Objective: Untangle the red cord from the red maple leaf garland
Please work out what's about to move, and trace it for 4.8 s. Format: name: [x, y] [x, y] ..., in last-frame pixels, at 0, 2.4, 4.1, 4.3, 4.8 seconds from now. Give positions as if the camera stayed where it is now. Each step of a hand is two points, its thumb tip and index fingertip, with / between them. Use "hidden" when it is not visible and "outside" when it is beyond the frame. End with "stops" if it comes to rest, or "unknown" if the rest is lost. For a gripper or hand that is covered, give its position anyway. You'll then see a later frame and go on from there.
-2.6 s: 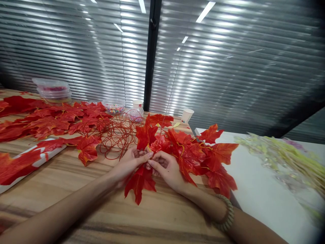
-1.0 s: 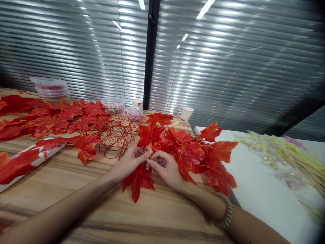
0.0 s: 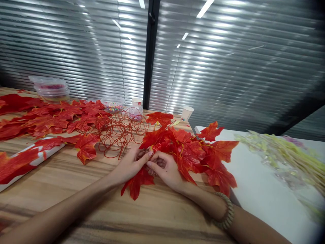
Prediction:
right hand: [146, 163]/[152, 166] [149, 159]/[150, 164] [152, 157]/[148, 162] [150, 159]/[147, 161] [147, 162]/[145, 162]

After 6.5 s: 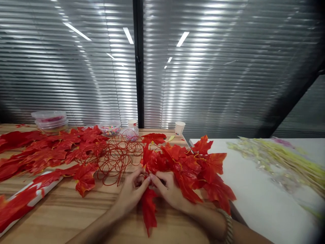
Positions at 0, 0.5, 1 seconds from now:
right hand: [151, 177]/[159, 190] [152, 177]/[157, 190] [149, 180]/[151, 192]

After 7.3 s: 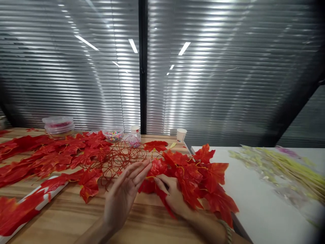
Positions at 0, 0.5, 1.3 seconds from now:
left hand: [127, 168]/[140, 162] [142, 177]/[141, 170] [142, 176]/[146, 180]
right hand: [155, 179]/[152, 185] [161, 172]/[157, 178] [152, 188]/[148, 188]

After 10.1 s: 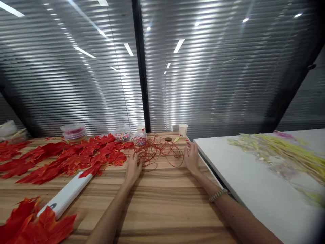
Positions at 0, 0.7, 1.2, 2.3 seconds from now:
red maple leaf bunch with yellow stem: [36, 225] [36, 225] outside outside
left hand: [140, 160]/[139, 153] [140, 201]/[144, 184] outside [14, 236]/[9, 243]
right hand: [186, 148]/[186, 143] [168, 163]/[165, 161] [166, 164]/[163, 162] [165, 163]/[162, 163]

